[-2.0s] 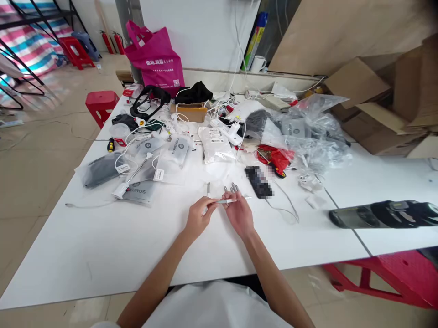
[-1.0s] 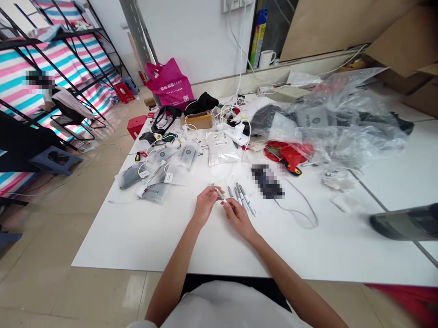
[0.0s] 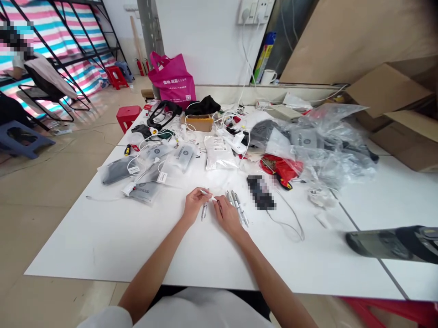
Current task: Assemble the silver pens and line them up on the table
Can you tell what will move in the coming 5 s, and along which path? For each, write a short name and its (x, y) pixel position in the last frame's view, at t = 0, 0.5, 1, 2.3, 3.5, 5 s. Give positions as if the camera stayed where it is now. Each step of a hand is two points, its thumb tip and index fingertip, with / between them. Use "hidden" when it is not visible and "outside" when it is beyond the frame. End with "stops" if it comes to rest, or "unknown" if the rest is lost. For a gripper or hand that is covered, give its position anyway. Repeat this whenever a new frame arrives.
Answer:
silver and white pen: (209, 196) (212, 194) (208, 195) (205, 192) (195, 188) (204, 192)
left hand: (211, 195)/(209, 193) (209, 193)/(211, 192) (203, 189)/(200, 192) (194, 185)/(196, 183) (191, 184)/(192, 185) (209, 194)/(210, 193)
right hand: (215, 202)/(213, 201) (217, 200)/(213, 199) (215, 201)/(214, 197) (217, 201)/(209, 195) (215, 201)/(214, 197) (223, 196)/(229, 183)

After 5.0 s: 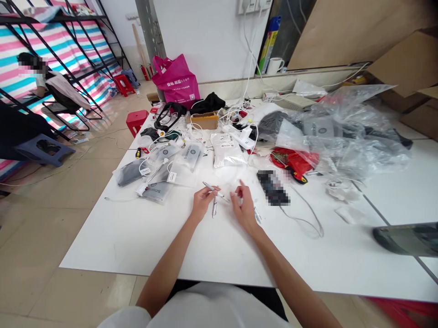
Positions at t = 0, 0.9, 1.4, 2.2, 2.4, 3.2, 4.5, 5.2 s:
left hand: (218, 191)/(219, 191) (214, 189)/(216, 189) (217, 191)/(219, 189) (210, 185)/(219, 189) (210, 185)/(215, 188) (211, 186)/(211, 196) (210, 185)/(212, 190) (209, 185)/(214, 194)
right hand: (233, 193)/(238, 180) (231, 193)/(234, 182) (230, 198)/(224, 200) (246, 187)/(263, 178) (245, 188)/(266, 180) (240, 190)/(250, 183) stops

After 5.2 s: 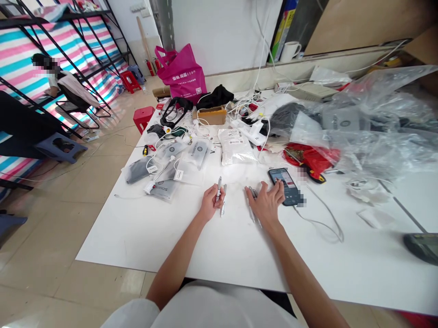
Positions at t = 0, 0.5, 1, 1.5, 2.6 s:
silver and white pen: (219, 189) (218, 189) (220, 188) (219, 190) (272, 195)
right hand: (248, 188)/(261, 182) (247, 189)/(257, 182) (248, 188)/(260, 182) (243, 192)/(247, 185) (289, 178)/(286, 185)

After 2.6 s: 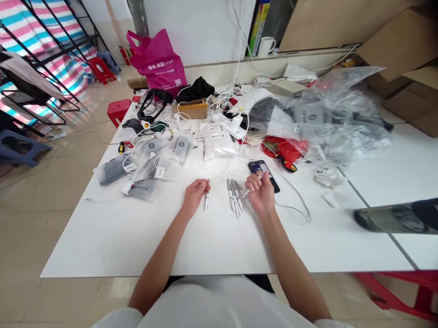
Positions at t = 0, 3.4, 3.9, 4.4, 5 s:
silver and white pen: (252, 187) (207, 197) stops
silver and white pen: hidden hidden (233, 197) (233, 197) (232, 188)
right hand: (265, 169)/(263, 177) (219, 204)/(218, 192) (253, 179)/(272, 173) (253, 177)/(270, 170) (248, 201)/(251, 196)

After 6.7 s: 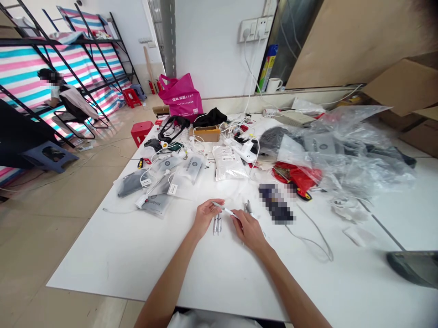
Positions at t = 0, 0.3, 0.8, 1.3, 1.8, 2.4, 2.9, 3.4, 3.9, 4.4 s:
silver and white pen: (225, 210) (225, 210) (225, 208) (222, 205) (220, 203) (217, 201) (217, 202) (221, 205) (224, 207) (224, 208)
left hand: (222, 208)/(222, 201) (221, 206)/(220, 207) (220, 205)/(219, 206) (215, 200)/(216, 200) (208, 196)/(209, 195) (209, 197)/(208, 197) (210, 196)/(209, 197) (214, 198)/(214, 198) (216, 200)/(217, 200) (217, 200)/(219, 198)
right hand: (234, 219)/(230, 214) (233, 219)/(229, 212) (233, 217)/(232, 215) (236, 217)/(228, 205) (237, 217)/(228, 207) (237, 216)/(231, 204) (236, 216)/(229, 205) (235, 216)/(232, 212) (234, 217)/(233, 216) (234, 217)/(234, 218)

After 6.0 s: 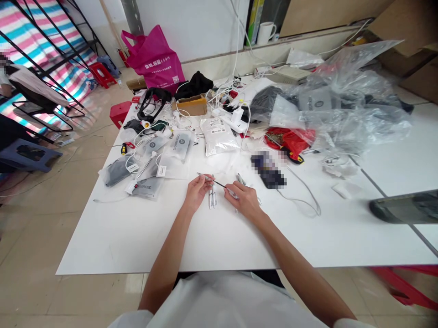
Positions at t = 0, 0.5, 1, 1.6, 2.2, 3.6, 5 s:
silver and white pen: (218, 183) (218, 183) (223, 178) (223, 176) (221, 175) (211, 179) (223, 178)
left hand: (204, 176)/(211, 178) (210, 174)/(216, 175) (219, 167)/(226, 166) (224, 169)/(228, 164) (219, 166)/(223, 163) (200, 175)/(202, 175) (215, 182)/(219, 182)
right hand: (226, 189)/(225, 191) (226, 191)/(224, 193) (230, 189)/(227, 192) (231, 190)/(225, 190) (230, 189)/(226, 191) (215, 182)/(219, 178) (233, 174)/(232, 169)

